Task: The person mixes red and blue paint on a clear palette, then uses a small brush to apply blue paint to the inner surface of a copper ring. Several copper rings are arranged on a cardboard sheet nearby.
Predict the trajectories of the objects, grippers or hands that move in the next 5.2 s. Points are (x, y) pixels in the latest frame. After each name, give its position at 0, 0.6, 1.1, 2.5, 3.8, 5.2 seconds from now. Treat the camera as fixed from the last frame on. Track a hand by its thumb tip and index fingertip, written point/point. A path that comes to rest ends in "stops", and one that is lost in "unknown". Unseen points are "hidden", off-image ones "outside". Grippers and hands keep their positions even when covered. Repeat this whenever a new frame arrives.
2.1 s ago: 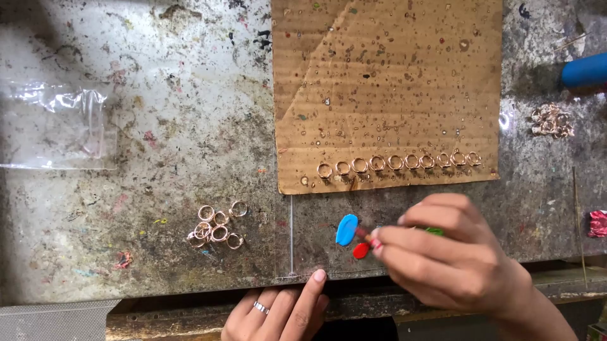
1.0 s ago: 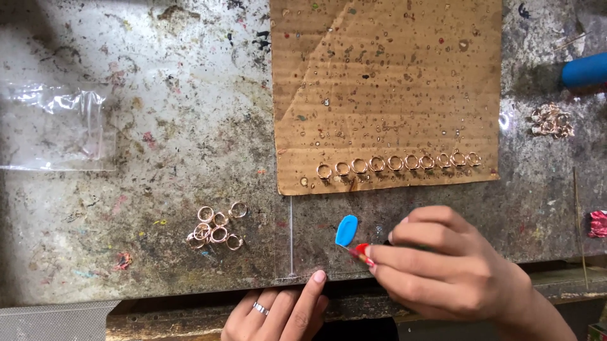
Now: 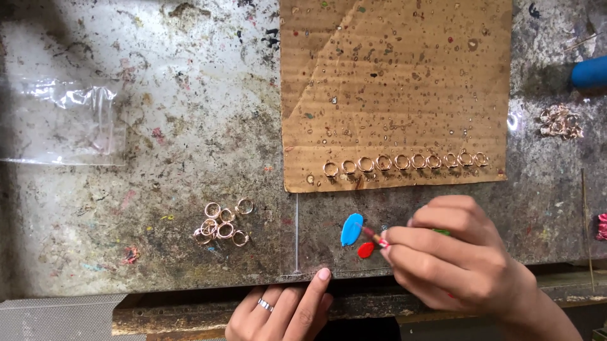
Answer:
small red-handled brush: (378, 240) (375, 248) (375, 244) (376, 261) (376, 246) (381, 251)
right hand: (389, 260)/(394, 253) (386, 270)/(390, 262) (384, 267)/(387, 258) (388, 287)/(389, 275) (383, 266)/(388, 259) (388, 272)/(393, 264)

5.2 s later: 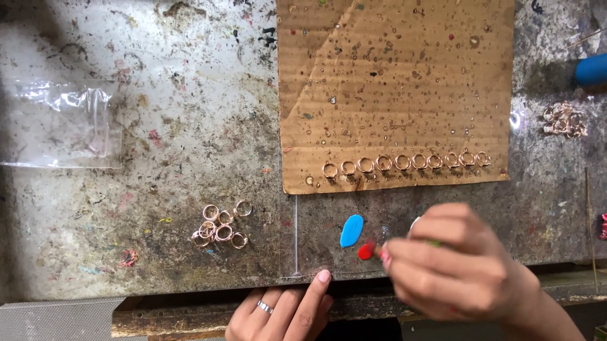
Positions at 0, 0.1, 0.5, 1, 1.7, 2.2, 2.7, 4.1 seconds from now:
small red-handled brush: (381, 253) (372, 258) (382, 254) (379, 258) (381, 239) (381, 240) (380, 239) (382, 251)
right hand: (388, 275)/(394, 267) (381, 275)/(384, 270) (388, 275)/(395, 269) (387, 279)/(392, 273) (386, 261)/(396, 255) (387, 263)/(395, 256) (388, 260)/(395, 254) (390, 272)/(396, 265)

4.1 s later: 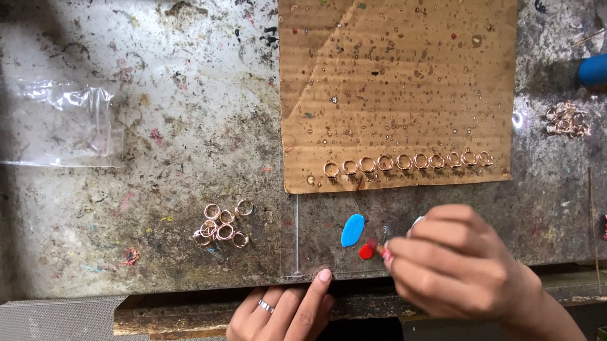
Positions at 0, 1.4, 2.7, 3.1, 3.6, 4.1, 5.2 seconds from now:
small red-handled brush: (382, 251) (380, 238) (385, 241) (380, 258) (380, 260) (377, 260) (388, 252)
right hand: (390, 272)/(396, 265) (391, 264)/(395, 253) (395, 268)/(401, 258) (395, 287)/(395, 275) (395, 289)/(395, 276) (397, 290)/(394, 278) (397, 275)/(401, 267)

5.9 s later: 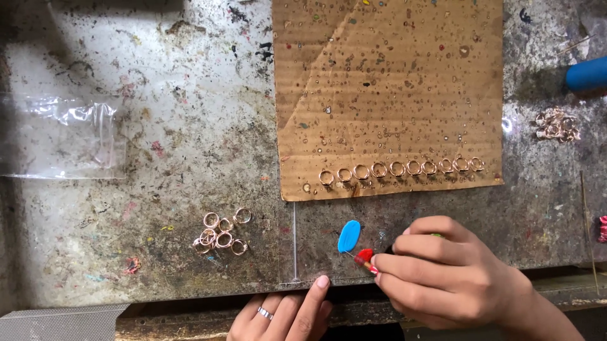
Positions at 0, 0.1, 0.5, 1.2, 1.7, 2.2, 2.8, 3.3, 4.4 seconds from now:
small red-handled brush: (369, 266) (380, 245) (370, 267) (383, 246) (383, 246) (381, 246) (373, 267) (376, 264) (365, 263)
right hand: (387, 289)/(383, 282) (387, 265)/(394, 258) (389, 291)/(385, 281) (396, 270)/(400, 262) (393, 265)/(400, 262) (396, 270)/(399, 262) (387, 290)/(389, 285) (386, 287)/(390, 280) (375, 278)/(380, 278)

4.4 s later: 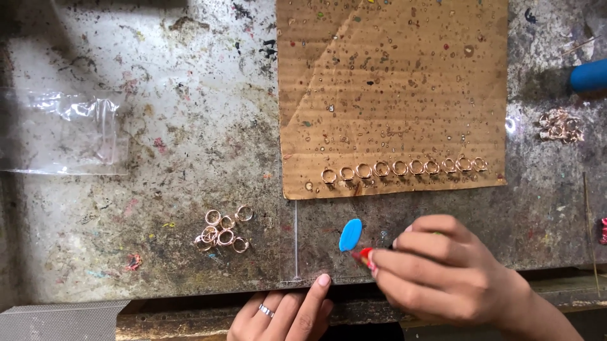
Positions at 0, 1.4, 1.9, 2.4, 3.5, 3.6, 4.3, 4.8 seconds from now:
small red-handled brush: (367, 261) (379, 246) (382, 242) (384, 245) (379, 249) (387, 246) (532, 284) (519, 301)
clear palette with paint blobs: (382, 232) (382, 232) (382, 232) (382, 232) (377, 226) (378, 227) (393, 237) (399, 246)
left hand: (329, 301)/(324, 275) (328, 302)/(325, 274) (329, 301)/(324, 274) (327, 301)/(325, 274) (329, 302)/(323, 274) (329, 302)/(323, 275) (325, 330)/(327, 298) (324, 340)/(322, 318)
right hand: (377, 276)/(382, 277) (387, 269)/(394, 261) (391, 265)/(397, 257) (394, 269)/(401, 261) (389, 270)/(394, 260) (401, 272)/(399, 262) (492, 261)/(512, 258) (495, 280)/(502, 279)

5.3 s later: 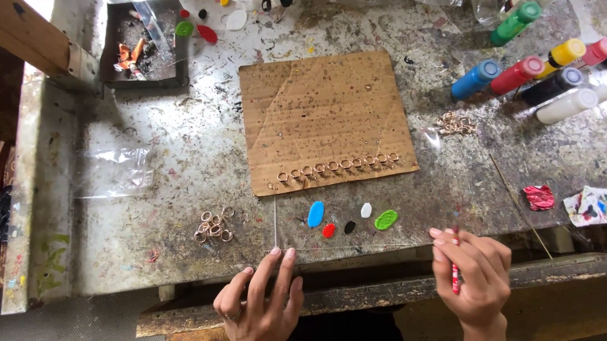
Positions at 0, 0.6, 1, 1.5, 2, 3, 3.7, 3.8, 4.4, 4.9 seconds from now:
small red-handled brush: (455, 263) (346, 223) (335, 221) (334, 223) (334, 225) (333, 217) (328, 219) (335, 211) (329, 227) (327, 224)
clear palette with paint blobs: (352, 217) (342, 206) stops
left hand: (302, 277)/(292, 253) (293, 262)/(293, 242) (298, 264)/(295, 244) (297, 263)/(294, 243) (295, 261)/(293, 243) stops
right hand: (439, 247)/(439, 246) (351, 232)/(356, 230) (344, 234)/(347, 228) (342, 235)/(349, 233) (342, 240)/(347, 236) (338, 229)/(346, 228) (334, 235)/(339, 231) (341, 225)/(349, 224) (338, 243)/(340, 237) (336, 241)/(338, 236)

